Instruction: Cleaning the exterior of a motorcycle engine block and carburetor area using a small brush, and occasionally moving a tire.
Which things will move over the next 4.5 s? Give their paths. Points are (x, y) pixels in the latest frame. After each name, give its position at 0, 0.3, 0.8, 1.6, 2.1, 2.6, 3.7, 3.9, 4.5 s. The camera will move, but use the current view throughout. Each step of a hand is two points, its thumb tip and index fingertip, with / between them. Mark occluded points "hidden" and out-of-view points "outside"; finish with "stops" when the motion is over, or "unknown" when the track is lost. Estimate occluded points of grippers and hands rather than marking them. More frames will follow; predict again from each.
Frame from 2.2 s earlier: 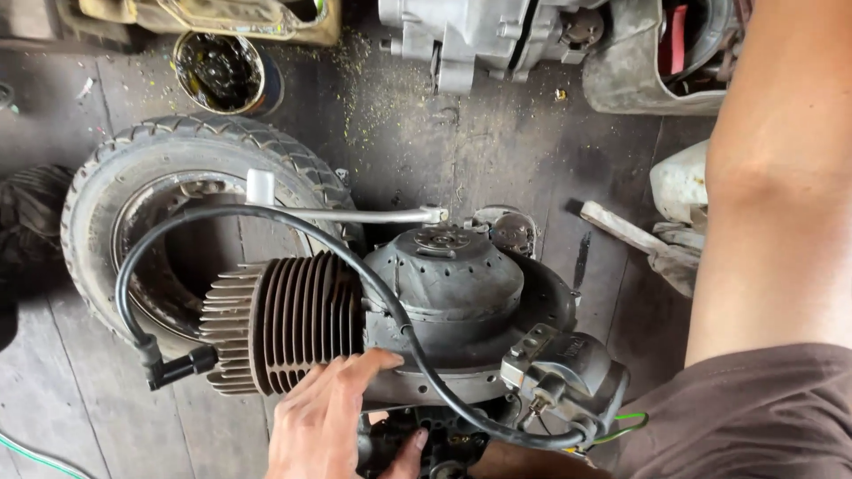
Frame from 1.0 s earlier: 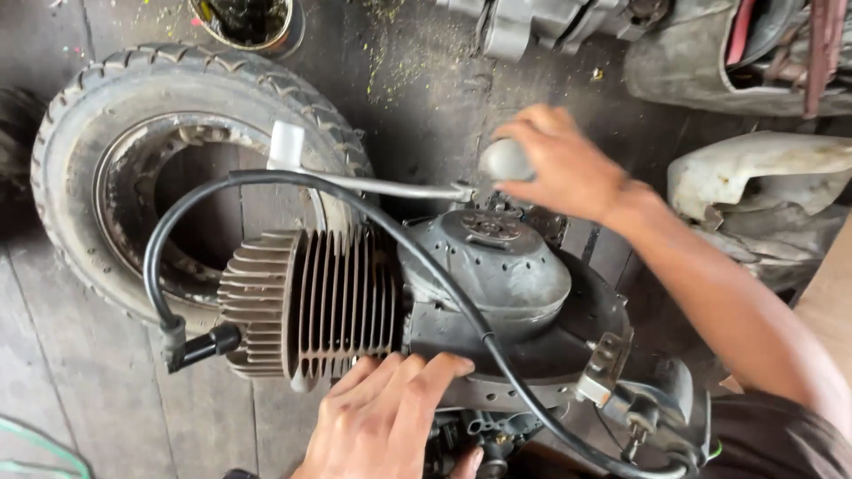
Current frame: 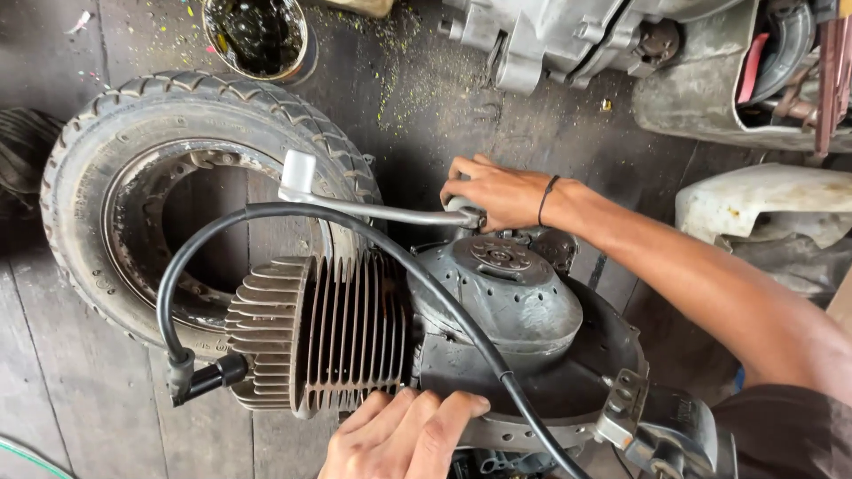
motorcycle engine with finned cylinder and carburetor: (466, 359) (468, 356) (471, 360) (444, 423) (442, 456) (440, 470) (440, 446) (454, 453) (470, 410)
left hand: (482, 447)/(472, 386) (462, 422)/(474, 385) (467, 440)/(479, 388) outside/(476, 436) outside outside outside outside/(365, 466) outside/(355, 419)
right hand: (485, 226)/(449, 206) (475, 229)/(447, 212) (500, 215)/(450, 206) (638, 414)/(646, 391) (527, 477)/(555, 435) (514, 458)/(534, 410) (576, 446)/(565, 432) (635, 425)/(620, 405) (645, 289)/(650, 277)

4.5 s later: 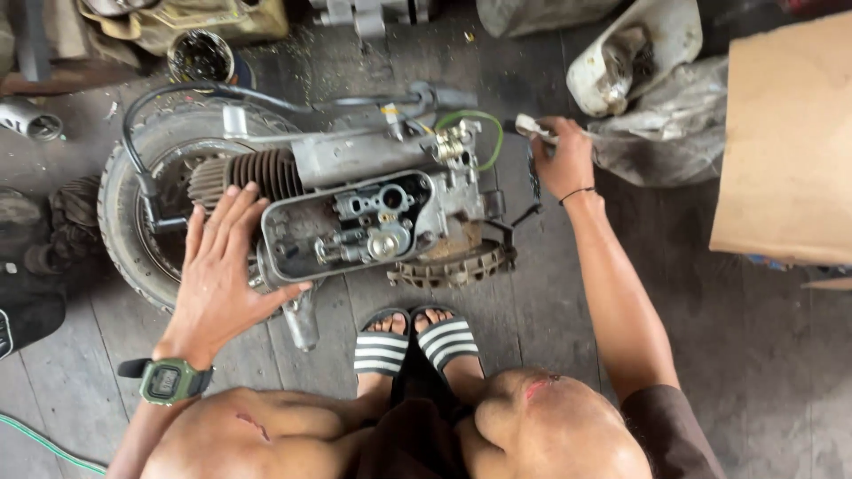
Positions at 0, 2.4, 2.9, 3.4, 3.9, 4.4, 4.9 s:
motorcycle engine with finned cylinder and carburetor: (359, 200) (338, 185) stops
right hand: (537, 134)/(538, 124) outside outside outside outside outside unknown

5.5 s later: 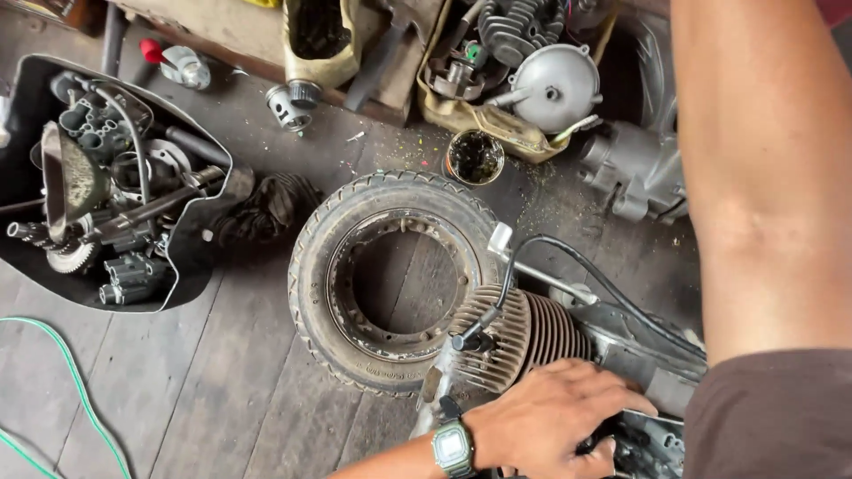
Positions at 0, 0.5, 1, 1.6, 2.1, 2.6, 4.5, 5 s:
motorcycle engine with finned cylinder and carburetor: (599, 379) (597, 389) (592, 393) (606, 395) (602, 395) (602, 395) hidden hidden
small yellow brush: hidden hidden outside outside (646, 437) (649, 445) (644, 434) (652, 433)
left hand: (608, 448)/(650, 410) (620, 457)/(645, 413) outside/(629, 425) outside/(632, 414) outside/(636, 420) outside/(637, 419) unknown
right hand: (743, 222)/(757, 188) outside/(746, 444) outside outside (665, 444)/(664, 447) (668, 451)/(667, 450) (652, 448)/(667, 448) (680, 445)/(685, 451)

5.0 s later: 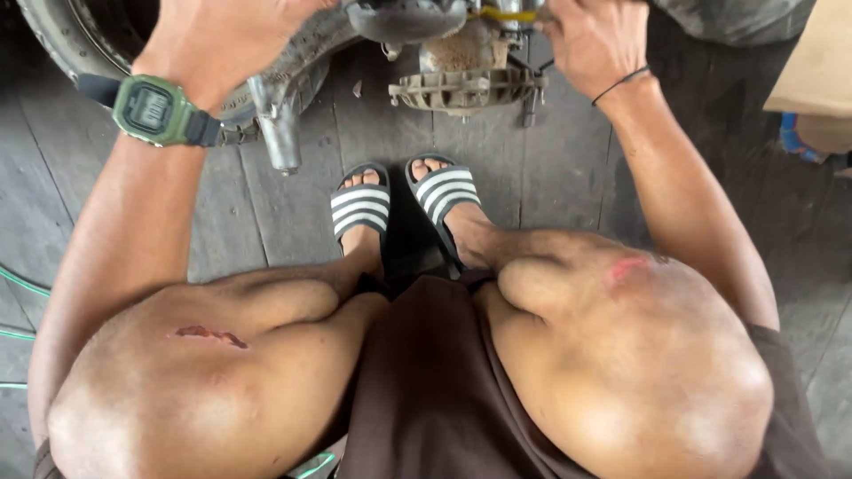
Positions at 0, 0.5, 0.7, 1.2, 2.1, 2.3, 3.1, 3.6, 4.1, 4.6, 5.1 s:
small yellow brush: (513, 16) (453, 44) (493, 23) (507, 22) (483, 43) (515, 31) (513, 37) (501, 53) (510, 61) (531, 52) (528, 35)
right hand: (548, 13)/(552, 13) (485, 25)/(490, 36) (519, 11)/(533, 18) (526, 22)/(545, 20) (496, 36)/(503, 23) (505, 28)/(517, 23) (520, 37)/(528, 37) (505, 46)/(519, 52) (518, 58)/(529, 57) (544, 50)/(560, 47) (528, 44)/(537, 41)

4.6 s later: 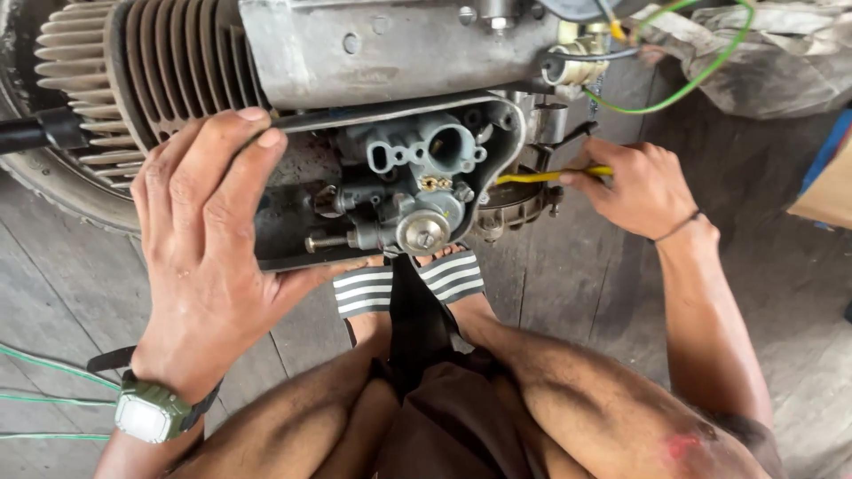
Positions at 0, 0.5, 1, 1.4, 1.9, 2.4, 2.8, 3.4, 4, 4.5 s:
motorcycle engine with finned cylinder and carburetor: (333, 126) (326, 133) (335, 131) (333, 150) (311, 173) (312, 186) (289, 209) (295, 198) (287, 191) (288, 184)
small yellow brush: (549, 176) (546, 158) (525, 185) (536, 164) (519, 181) (503, 204) (457, 219) (428, 215) (436, 209) (429, 202)
left hand: (367, 265)/(273, 139) (365, 263)/(271, 139) (367, 272)/(272, 140) (357, 274)/(273, 140) (359, 281)/(268, 140) (378, 264)/(273, 154) (367, 262)/(248, 169) (375, 252)/(246, 171) (371, 261)/(250, 176) (373, 254)/(244, 164)
right hand: (564, 179)/(581, 174) (546, 169)/(556, 166) (535, 184)/(550, 179) (540, 180)/(559, 180) (512, 185)/(531, 178) (497, 206)/(519, 199) (480, 227)/(506, 223) (445, 234)/(438, 214) (462, 234)/(461, 234) (471, 238)/(441, 205)

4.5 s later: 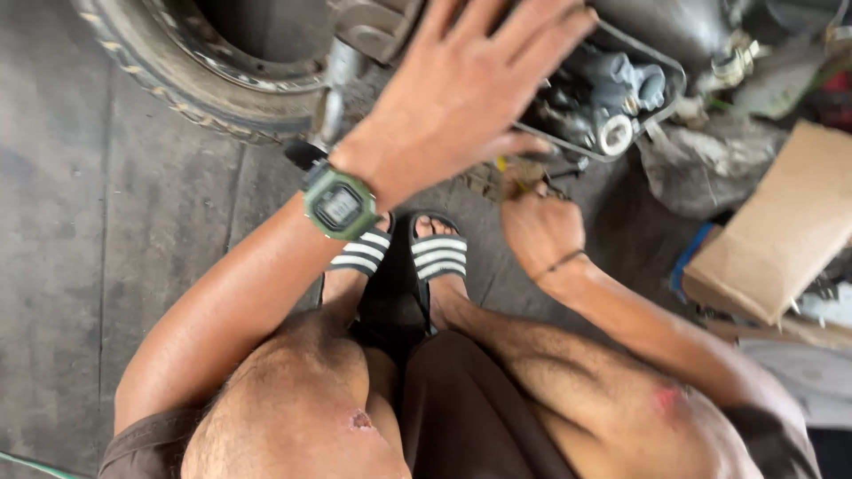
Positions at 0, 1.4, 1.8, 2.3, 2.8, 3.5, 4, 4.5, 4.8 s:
motorcycle engine with finned cylinder and carburetor: (552, 53) (565, 74) (557, 71) (567, 68) (599, 60) (650, 88) (653, 85) (649, 88) (653, 81)
small yellow brush: (503, 165) (504, 160) (527, 163) (556, 167) (584, 170) (573, 169) (569, 165) (543, 165) (579, 158)
left hand: (540, 152)/(582, 9) (542, 154)/(583, 22) (543, 158)/(590, 30) (545, 158)/(593, 31) (555, 152)/(592, 21) (596, 159)/(622, 29) (601, 164)/(631, 39) (599, 163)/(638, 42) (602, 163)/(640, 39)
right hand: (528, 205)/(513, 171) (522, 202)/(508, 167) (490, 181)/(509, 184) (475, 175)/(480, 189) (599, 188)/(594, 173) (581, 205)/(578, 193) (586, 188)/(583, 197) (564, 182)/(556, 182) (594, 186)/(591, 187)

